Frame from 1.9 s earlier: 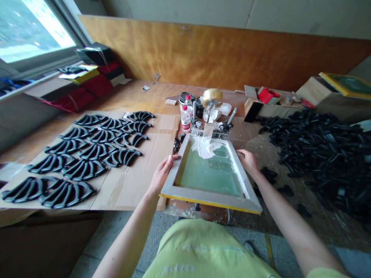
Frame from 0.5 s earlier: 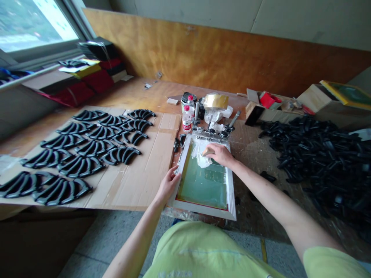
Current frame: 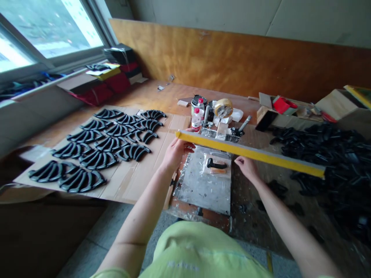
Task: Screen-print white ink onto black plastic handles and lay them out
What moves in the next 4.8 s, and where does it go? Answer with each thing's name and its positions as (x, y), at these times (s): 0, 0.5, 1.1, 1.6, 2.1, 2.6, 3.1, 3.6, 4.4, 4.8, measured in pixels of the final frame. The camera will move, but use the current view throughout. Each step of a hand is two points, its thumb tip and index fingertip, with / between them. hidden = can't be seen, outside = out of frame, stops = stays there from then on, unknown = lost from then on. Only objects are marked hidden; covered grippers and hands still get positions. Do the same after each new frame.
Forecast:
screen-printing frame with green mesh: (235, 150) (230, 152) (230, 152) (230, 152) (230, 152) (230, 152) (230, 152) (216, 161) (211, 178) (212, 178)
small wooden squeegee: (222, 130) (222, 130) (222, 130) (222, 130) (222, 130) (222, 130) (222, 130) (222, 130) (214, 156) (213, 162)
black plastic handle: (217, 164) (208, 160) (159, 137) (157, 135) (154, 136) stops
left hand: (186, 133)/(193, 133) (158, 141)/(159, 141) (148, 136)/(144, 135) (148, 136)/(145, 135) (143, 134)/(141, 133) (154, 157)/(153, 157) (182, 151)/(181, 149) (182, 146)/(189, 148) (187, 174)/(186, 169) (188, 174)/(186, 169)
right hand: (238, 158)/(237, 158) (211, 162)/(212, 160) (159, 144)/(160, 143) (154, 140)/(156, 140) (154, 143)/(154, 140) (261, 192)/(255, 187) (225, 173)/(222, 168) (237, 166)/(234, 160) (216, 159)/(215, 158) (217, 164)/(213, 164)

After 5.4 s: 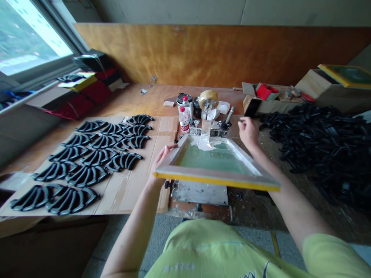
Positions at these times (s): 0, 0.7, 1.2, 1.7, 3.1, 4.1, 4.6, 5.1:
screen-printing frame with green mesh: (211, 160) (217, 139) (217, 139) (209, 171) (208, 171) (215, 138) (215, 138) (208, 168)
black plastic handle: hidden (170, 172) (157, 185) stops
black plastic handle: hidden hidden (215, 159) hidden hidden (145, 187) (150, 188) (150, 188)
left hand: (169, 148)/(176, 147) (172, 172)/(174, 178) (163, 159)/(162, 162) (172, 162)/(179, 161) (174, 163)/(178, 160) (151, 185)/(152, 194) (160, 148)/(165, 150) (172, 160)/(179, 159)
right hand: (235, 128)/(235, 123) (240, 168)/(233, 165) (218, 162)/(216, 159) unknown

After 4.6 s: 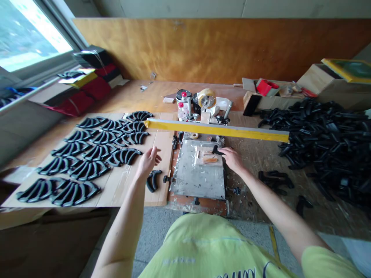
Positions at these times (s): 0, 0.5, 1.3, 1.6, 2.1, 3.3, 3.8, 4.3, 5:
screen-printing frame with green mesh: (212, 129) (205, 162) (202, 168) (203, 167) (213, 128) (206, 128) (205, 162) (203, 167) (204, 167)
small wooden squeegee: (205, 118) (205, 118) (198, 149) (199, 141) (206, 120) (206, 120) (206, 120) (200, 145) (200, 136)
black plastic handle: (219, 151) hidden hidden hidden (206, 155) (142, 185) stops
left hand: (157, 141)/(162, 144) (169, 153)/(176, 153) (179, 169)/(177, 165) (178, 168)/(176, 162) (163, 125)/(175, 127) (157, 154)/(160, 159) (168, 150)/(177, 151) (180, 169)/(177, 162) (176, 166)/(175, 160)
right hand: (226, 156)/(219, 151) (231, 145)/(227, 142) (207, 153)/(205, 155) (203, 145)/(199, 139) (219, 152)/(218, 147) (221, 159)/(218, 156) unknown

